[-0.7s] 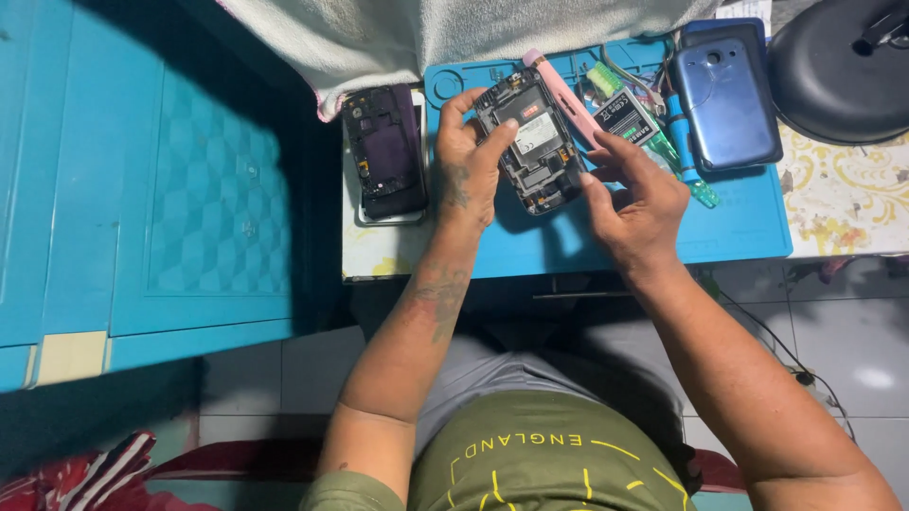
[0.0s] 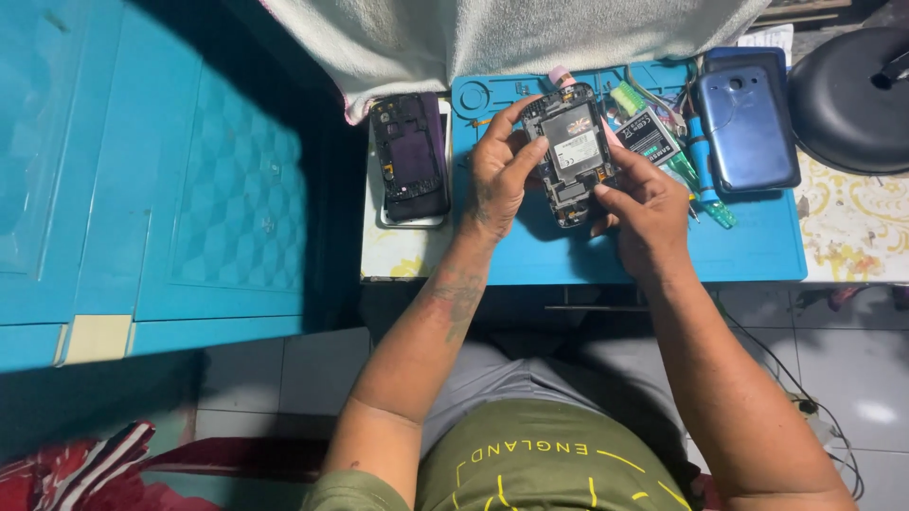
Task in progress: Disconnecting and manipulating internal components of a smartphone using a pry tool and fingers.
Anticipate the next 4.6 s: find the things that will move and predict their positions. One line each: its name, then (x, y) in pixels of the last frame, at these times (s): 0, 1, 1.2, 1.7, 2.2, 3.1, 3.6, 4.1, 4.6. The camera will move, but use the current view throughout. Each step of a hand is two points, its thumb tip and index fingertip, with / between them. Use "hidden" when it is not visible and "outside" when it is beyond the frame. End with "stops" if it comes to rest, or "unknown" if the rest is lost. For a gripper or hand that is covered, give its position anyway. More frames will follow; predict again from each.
opened black smartphone chassis: (571, 153) (598, 132) (602, 133) (603, 133) (616, 132) (523, 125) (492, 118) stops
left hand: (544, 140)/(540, 100) (574, 185)/(551, 94) (574, 192)/(563, 98) (575, 190)/(567, 97) (565, 187)/(566, 117) (520, 121)/(515, 111) (483, 110)/(469, 90) (486, 111)/(474, 93) (486, 112)/(467, 90)
right hand: (598, 188)/(606, 150) (614, 176)/(630, 140) (615, 176)/(630, 139) (623, 173)/(623, 133) (621, 175)/(631, 136) (683, 174)/(667, 140) (603, 182)/(594, 161) (579, 191)/(576, 171) (576, 193)/(568, 176)

